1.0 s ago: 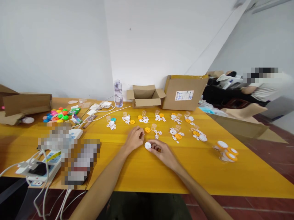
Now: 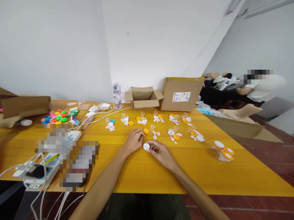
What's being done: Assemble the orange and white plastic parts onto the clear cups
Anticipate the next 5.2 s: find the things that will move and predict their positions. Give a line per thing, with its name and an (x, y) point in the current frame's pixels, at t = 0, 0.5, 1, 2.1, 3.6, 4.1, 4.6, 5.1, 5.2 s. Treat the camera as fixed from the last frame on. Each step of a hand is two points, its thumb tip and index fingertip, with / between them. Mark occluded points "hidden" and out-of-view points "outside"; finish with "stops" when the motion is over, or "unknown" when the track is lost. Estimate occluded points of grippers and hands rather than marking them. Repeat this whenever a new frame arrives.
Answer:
left hand: (140, 137)/(145, 138) (141, 138)/(148, 138) (142, 138)/(149, 139) (150, 144)/(150, 144) (151, 144)/(150, 145) (151, 144)/(151, 145) (150, 144)/(150, 145) (148, 143)/(150, 144) (146, 143)/(150, 144)
right hand: (146, 149)/(144, 146) (146, 149)/(144, 146) (146, 149)/(144, 146) (147, 146)/(149, 143) (151, 145)/(149, 148) (151, 145)/(149, 147) (152, 145)/(149, 147) stops

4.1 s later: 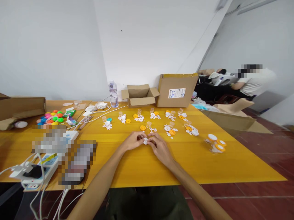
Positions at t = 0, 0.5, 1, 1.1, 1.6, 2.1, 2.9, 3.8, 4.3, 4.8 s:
white round plastic disc: (145, 141) (145, 141) (145, 140) (145, 140) (145, 141) (143, 139) (143, 138) (141, 132) (138, 131) (140, 133)
left hand: (147, 140)/(147, 142) (147, 140)/(147, 141) (145, 139)/(147, 141) (143, 139)/(147, 141) (140, 140)/(145, 141) (141, 138)/(145, 140) (142, 141)/(144, 140) (142, 134)/(143, 133) (137, 132)/(140, 131) (139, 135)/(143, 132)
right hand: (148, 141)/(146, 144) (149, 141)/(146, 144) (150, 140)/(146, 143) (150, 139)/(147, 142) (148, 133)/(145, 136) (145, 137)/(142, 139) (145, 137)/(141, 139) (151, 131)/(147, 133) (143, 138)/(142, 141) (145, 136)/(141, 139)

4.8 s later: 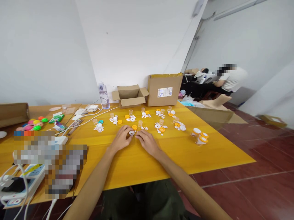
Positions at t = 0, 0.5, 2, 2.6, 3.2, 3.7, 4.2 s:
left hand: (131, 136)/(135, 132) (136, 138)/(134, 139) (133, 138)/(135, 138) (134, 137)/(136, 138) stops
right hand: (137, 136)/(134, 139) (136, 136)/(135, 139) (140, 134)/(139, 135) stops

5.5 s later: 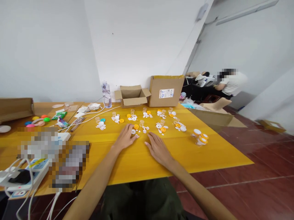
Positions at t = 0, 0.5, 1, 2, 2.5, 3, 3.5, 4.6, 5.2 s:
white round plastic disc: (133, 131) hidden hidden hidden hidden (142, 130) stops
clear cup with orange and white lid: (197, 134) (197, 134) (197, 134) (194, 135) (194, 135) (190, 137) (180, 141) (153, 150) (136, 138)
left hand: (137, 136)/(136, 128) (146, 137)/(140, 120) (149, 133)/(145, 120) (151, 131)/(151, 128) (152, 129)/(151, 122) (137, 128)/(136, 124) (129, 127)/(124, 124) (129, 126)/(127, 124) (138, 139)/(139, 137)
right hand: (145, 143)/(144, 136) (145, 146)/(143, 134) (184, 137)/(185, 130) (188, 133)/(188, 136) (188, 133)/(188, 133) (183, 135)/(184, 132) (175, 142)/(174, 137) (149, 153)/(147, 141) (134, 143)/(133, 136)

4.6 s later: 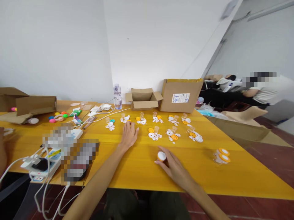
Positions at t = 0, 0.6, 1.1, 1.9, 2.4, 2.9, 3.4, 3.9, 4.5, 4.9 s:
clear cup with orange and white lid: (162, 158) (144, 142) stops
left hand: (137, 128)/(136, 126) (146, 143)/(147, 141) (144, 137)/(145, 141) (145, 134)/(143, 140) stops
right hand: (157, 160)/(155, 147) (141, 147)/(141, 140) (142, 144)/(144, 138) (143, 143)/(144, 139) (142, 144)/(143, 140) (142, 144)/(144, 141) (143, 142)/(143, 142) (143, 142)/(143, 142) (142, 145)/(144, 142) (142, 145)/(144, 142)

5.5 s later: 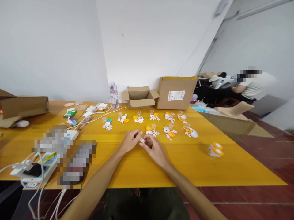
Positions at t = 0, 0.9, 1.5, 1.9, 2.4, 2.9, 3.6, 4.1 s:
left hand: (143, 132)/(138, 139) (142, 132)/(136, 139) (141, 132)/(135, 139) (142, 132)/(136, 139) (141, 131)/(135, 139) (142, 131)/(135, 139) (141, 129)/(135, 138) (133, 125)/(132, 133)

